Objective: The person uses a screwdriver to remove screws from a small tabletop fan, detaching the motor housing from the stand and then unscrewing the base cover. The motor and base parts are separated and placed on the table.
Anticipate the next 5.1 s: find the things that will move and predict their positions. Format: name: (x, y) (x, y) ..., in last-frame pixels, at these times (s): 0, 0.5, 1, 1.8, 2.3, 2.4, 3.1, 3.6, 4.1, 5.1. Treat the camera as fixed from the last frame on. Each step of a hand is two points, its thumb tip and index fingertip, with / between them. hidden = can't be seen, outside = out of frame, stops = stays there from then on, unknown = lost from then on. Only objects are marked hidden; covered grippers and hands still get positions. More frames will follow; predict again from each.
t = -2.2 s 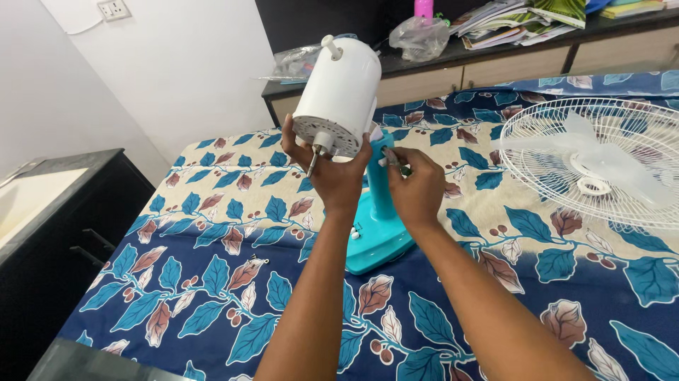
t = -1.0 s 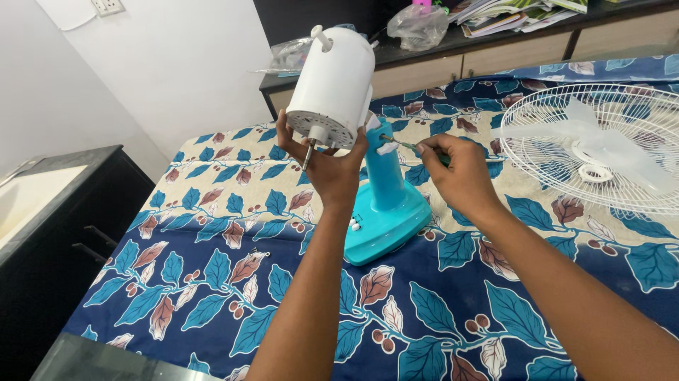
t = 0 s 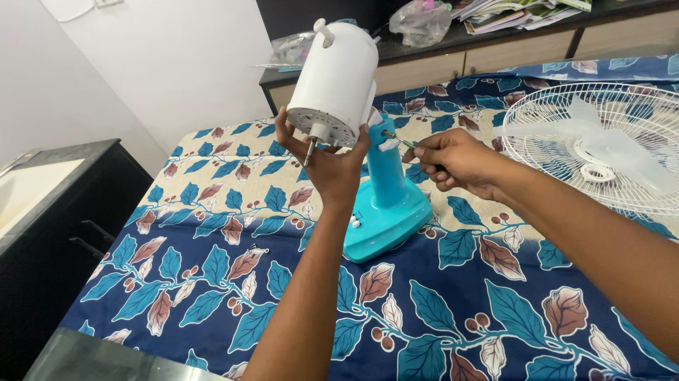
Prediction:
white fan motor housing: (333, 87) (332, 85) (332, 88) (333, 86) (328, 88) (329, 90) (330, 90) (330, 90) (330, 90) (311, 151)
green-handled screwdriver: (418, 147) (417, 144) (415, 147) (395, 147) (412, 156) (409, 162) (364, 231) (395, 233) (421, 179) (408, 140)
long dark bolt: hidden hidden hidden hidden (387, 156) (381, 166) (318, 234) (291, 249) (264, 263) (264, 263)
left hand: (368, 130)/(285, 110) (366, 130)/(281, 112) (366, 132)/(281, 114) (370, 136)/(285, 118) (365, 146)/(269, 120) (362, 150)/(269, 122) (313, 241)/(310, 232) (258, 256)/(245, 240) (257, 114)/(241, 101) (314, 135)/(285, 122)
right hand: (416, 151)/(405, 164) (414, 152)/(412, 144) (415, 151)/(410, 150) (387, 153)/(393, 141) (394, 161)/(389, 148) (387, 170)/(384, 156) (344, 241)/(342, 227) (381, 235)/(378, 234) (402, 170)/(398, 188) (381, 137)/(397, 159)

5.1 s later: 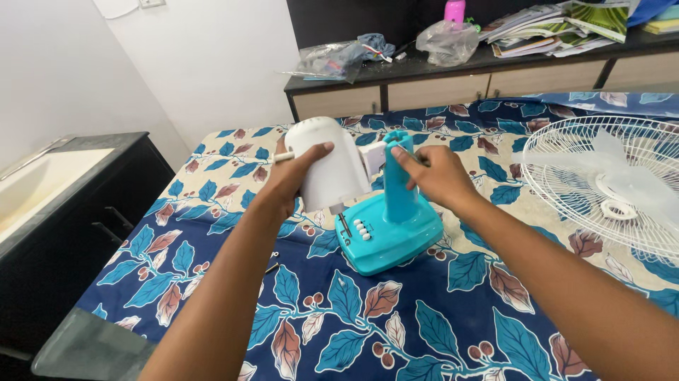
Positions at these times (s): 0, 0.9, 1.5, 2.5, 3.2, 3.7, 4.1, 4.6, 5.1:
white fan motor housing: (326, 162) (340, 209) stops
green-handled screwdriver: (420, 160) (419, 160) (425, 169) (433, 157) (409, 181) (411, 178) (406, 177) (424, 165) (420, 182)
left hand: (330, 147)/(303, 131) (313, 201)/(334, 196) stops
right hand: (395, 154)/(408, 177) (403, 168)/(411, 156) (413, 164)/(415, 160) (404, 161)/(415, 160) (414, 183)/(402, 179) (417, 175)/(405, 159) (410, 169)/(406, 163) (401, 161)/(408, 155) (424, 172)/(404, 161)

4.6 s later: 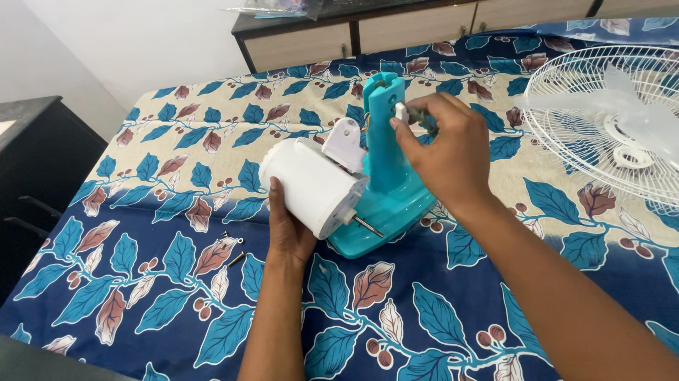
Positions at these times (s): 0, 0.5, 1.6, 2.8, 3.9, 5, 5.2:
white fan motor housing: (312, 186) (314, 187) (318, 186) (310, 188) (310, 160) (317, 122) (316, 124)
teal fan stand with black base cover: (388, 190) (388, 190) (388, 190) (389, 187) (445, 142) (472, 123) (466, 124)
green-handled screwdriver: (426, 122) (421, 147) (213, 262) (447, 188) hidden (505, 139) (494, 142)
white wing knob: (401, 113) (403, 120) hidden (214, 269) stops
left hand: (272, 180)/(303, 168) (273, 180)/(304, 169) (276, 185)/(309, 172) (263, 187)/(299, 168) (269, 150)/(314, 134) (315, 94)/(288, 106) (315, 101)/(294, 113)
right hand: (393, 119)/(403, 110) (425, 132)/(398, 118) (221, 265)/(218, 253) (430, 189)/(429, 195) (470, 153)/(480, 142) (453, 164)/(505, 116) (447, 168)/(490, 122)

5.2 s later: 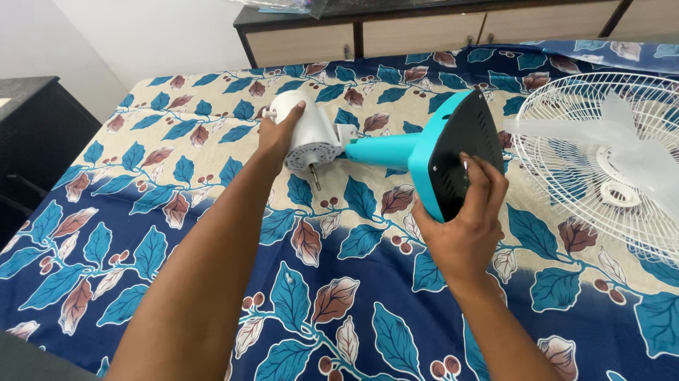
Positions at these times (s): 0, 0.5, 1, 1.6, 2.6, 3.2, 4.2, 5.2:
teal fan stand with black base cover: (442, 152) (440, 151) (409, 151) (391, 139) (405, 130) (408, 130) (410, 130) (414, 132)
green-handled screwdriver: (467, 175) (467, 185) (480, 192) (466, 183) (425, 218) (418, 217) (409, 209) (412, 209)
left hand: (302, 109)/(283, 118) (382, 187)/(391, 170) (393, 185)/(379, 163) (365, 172)/(361, 160) (380, 179)/(376, 164) (380, 182)/(377, 160) (385, 185)/(380, 160) (388, 186)/(381, 161)
right hand: (420, 196)/(463, 155) (416, 199)/(463, 159) (487, 183)/(468, 163) (467, 189)/(465, 176) (411, 219)/(411, 212) (406, 218)/(404, 206) (420, 225)/(411, 204) (429, 224)/(415, 207)

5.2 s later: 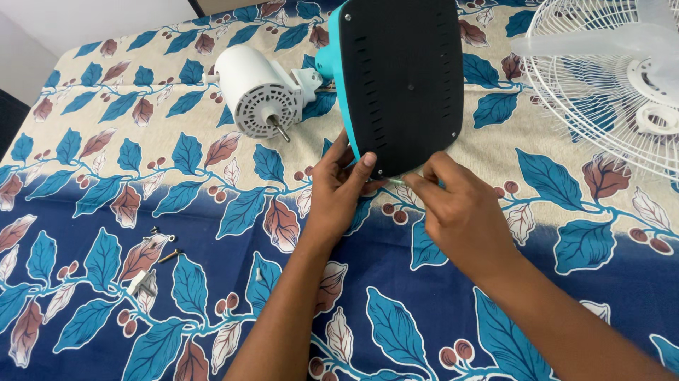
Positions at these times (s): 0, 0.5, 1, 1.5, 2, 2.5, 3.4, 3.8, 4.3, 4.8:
green-handled screwdriver: (403, 182) (408, 206) (426, 190) (422, 184) (420, 181) (422, 183) (407, 179) stops
left hand: (371, 155)/(360, 123) (372, 155)/(355, 126) (360, 147)/(355, 126) stops
right hand: (426, 198)/(408, 178) (425, 213)/(415, 198) (413, 195)/(413, 190) (408, 188)/(411, 176) (414, 188)/(408, 167) (411, 186)/(412, 180) (409, 187)/(414, 177) (416, 189)/(411, 171) (412, 182)/(412, 174) (412, 189)/(410, 171)

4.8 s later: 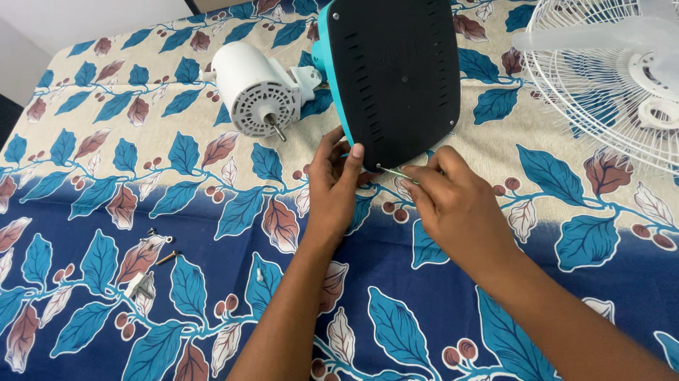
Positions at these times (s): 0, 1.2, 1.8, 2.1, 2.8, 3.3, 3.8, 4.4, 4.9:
green-handled screwdriver: (407, 177) (406, 177) (421, 182) (427, 180) (418, 177) (417, 178) (404, 171) stops

